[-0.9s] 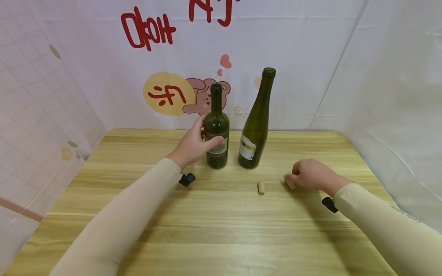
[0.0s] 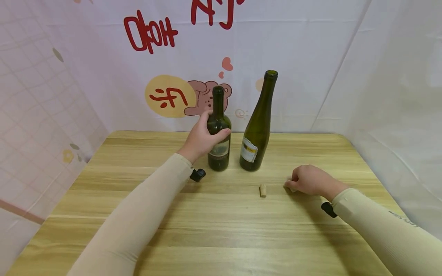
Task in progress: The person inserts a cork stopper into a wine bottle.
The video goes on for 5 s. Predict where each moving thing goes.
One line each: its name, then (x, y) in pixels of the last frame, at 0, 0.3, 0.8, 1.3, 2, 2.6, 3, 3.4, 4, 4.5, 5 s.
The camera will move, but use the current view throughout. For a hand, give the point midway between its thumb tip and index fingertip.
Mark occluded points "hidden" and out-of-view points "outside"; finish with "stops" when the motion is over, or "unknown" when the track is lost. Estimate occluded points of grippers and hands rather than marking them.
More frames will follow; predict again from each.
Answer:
tan cork stopper: (289, 185) (287, 183) (284, 181) (281, 174) (275, 165) (267, 157) (259, 148) (248, 131) (233, 96) (224, 82) (221, 79)
right hand: (293, 188) (291, 187) (289, 182) (285, 175) (279, 168) (270, 160) (261, 153) (249, 135) (234, 98) (223, 82) (220, 77)

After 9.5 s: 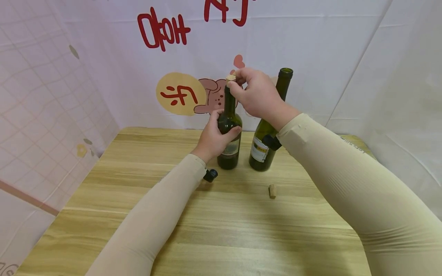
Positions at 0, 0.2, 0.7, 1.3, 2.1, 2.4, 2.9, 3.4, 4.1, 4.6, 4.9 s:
right hand: (230, 83) (230, 83) (229, 83) (230, 85) (239, 85) (251, 89) (278, 103) (287, 105) (272, 111) (270, 116) (270, 116)

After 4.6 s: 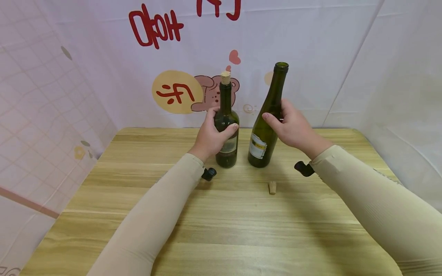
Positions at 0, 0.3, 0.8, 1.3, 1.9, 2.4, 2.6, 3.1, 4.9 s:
left hand: (231, 116) (231, 115) (231, 114) (231, 114) (226, 113) (239, 133) (249, 146) (259, 168) (274, 188)

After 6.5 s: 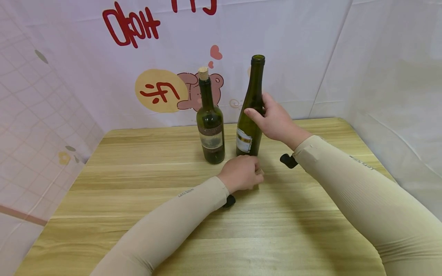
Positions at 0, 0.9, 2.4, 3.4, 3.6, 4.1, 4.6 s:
tan cork stopper: (260, 172) (253, 163) (245, 125) (246, 104) (246, 99) (247, 84) (250, 69)
left hand: (258, 176) (255, 163) (247, 125) (247, 103) (247, 98) (248, 84) (249, 70)

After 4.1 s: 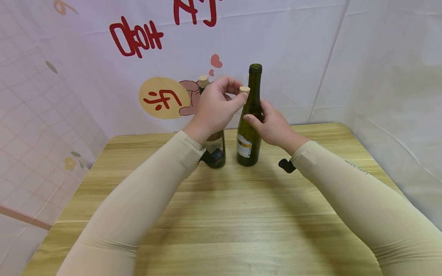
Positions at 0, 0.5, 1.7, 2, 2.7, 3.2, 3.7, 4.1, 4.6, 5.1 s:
tan cork stopper: (244, 91) (246, 77) (251, 56) (252, 54) (256, 53) (257, 58) (257, 60) (258, 60) (258, 60) hidden
left hand: (246, 91) (246, 78) (252, 54) (254, 53) (257, 52) (258, 57) stops

